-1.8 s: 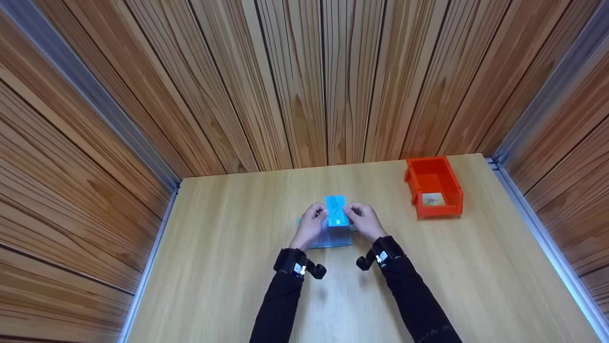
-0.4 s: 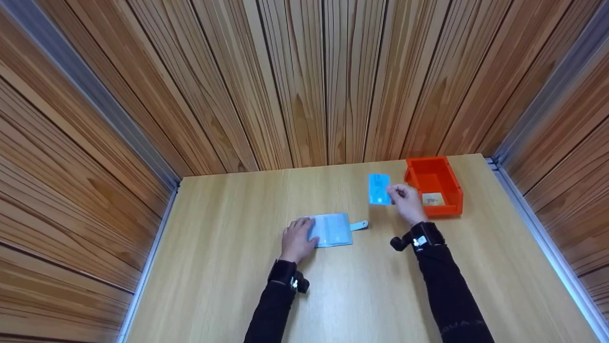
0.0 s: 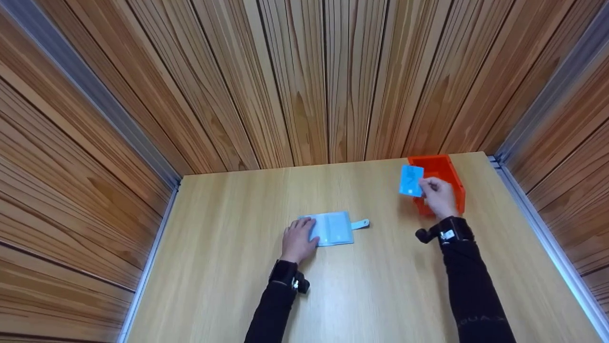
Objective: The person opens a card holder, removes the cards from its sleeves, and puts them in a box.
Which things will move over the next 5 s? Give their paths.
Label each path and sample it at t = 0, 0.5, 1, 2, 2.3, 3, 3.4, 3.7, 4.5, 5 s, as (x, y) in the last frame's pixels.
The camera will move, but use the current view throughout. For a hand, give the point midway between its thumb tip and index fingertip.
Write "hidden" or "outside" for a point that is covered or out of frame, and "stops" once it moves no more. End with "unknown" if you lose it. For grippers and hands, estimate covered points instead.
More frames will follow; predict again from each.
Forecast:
blue card: (411, 181) (436, 184) (439, 186) (438, 199) (436, 195) stops
right hand: (423, 183) (448, 189) (447, 193) (442, 201) (442, 203) (436, 202) (427, 182) (387, 182) (345, 225) (344, 227)

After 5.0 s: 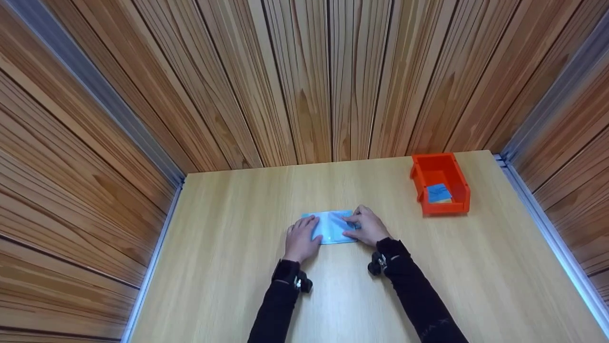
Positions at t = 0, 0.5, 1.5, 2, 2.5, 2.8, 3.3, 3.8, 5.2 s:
blue card: hidden hidden (342, 226) (342, 226) (342, 226) (342, 226) (341, 226) (340, 226) (326, 226)
right hand: (347, 226) (347, 211) (339, 224) (351, 227) stops

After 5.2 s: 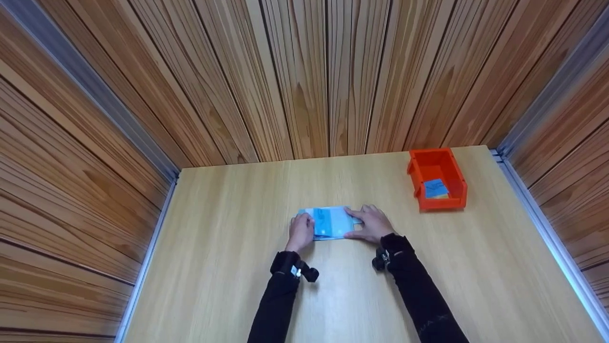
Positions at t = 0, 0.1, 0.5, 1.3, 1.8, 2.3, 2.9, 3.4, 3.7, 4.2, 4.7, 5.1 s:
blue card: (323, 222) (322, 220) (320, 217) (324, 194) (325, 197) (331, 202) (339, 197) (372, 182) (396, 178) (439, 179) (441, 187) (441, 190)
left hand: (318, 223) (317, 222) (314, 218) (318, 197) (320, 199) (326, 203) (321, 210) (321, 224) stops
right hand: (349, 223) (349, 223) (349, 223) (349, 223) (356, 206) (346, 205) (351, 200) (383, 186) (407, 181) (451, 183) (453, 190) (447, 194)

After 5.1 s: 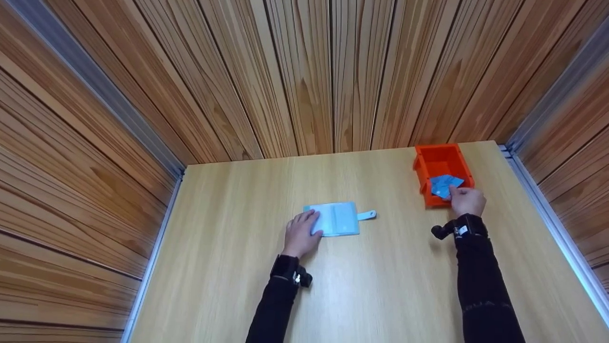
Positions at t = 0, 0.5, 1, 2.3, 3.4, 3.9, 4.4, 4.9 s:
left hand: (325, 221) (325, 222) (325, 222) (325, 222) (324, 221) (315, 206) (324, 219) (323, 218)
right hand: (454, 191) (454, 191) (454, 190) (352, 216) (349, 211) (335, 209) (334, 215) (353, 217)

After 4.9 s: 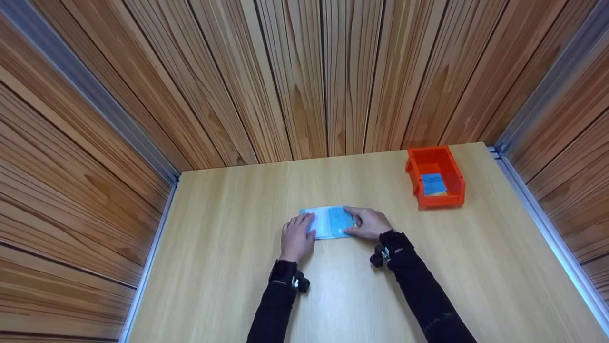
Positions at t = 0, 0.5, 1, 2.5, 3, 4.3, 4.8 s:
blue card: (340, 220) (340, 220) (337, 221) (324, 221) (314, 220) (323, 206) (324, 207)
left hand: (319, 221) (325, 220) (332, 221) (324, 224) (311, 221) (317, 210) (319, 211)

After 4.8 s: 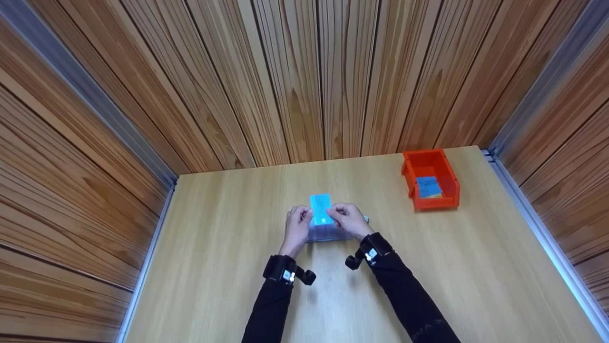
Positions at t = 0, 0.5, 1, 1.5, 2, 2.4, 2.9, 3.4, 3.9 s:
blue card: (322, 210) (338, 199) (387, 177) (431, 173) (441, 186) (437, 188) (433, 190) stops
left hand: (316, 213) (316, 216) (315, 225) stops
right hand: (334, 216) (351, 205) (396, 182) (439, 180) (445, 194) (440, 196) (435, 198) stops

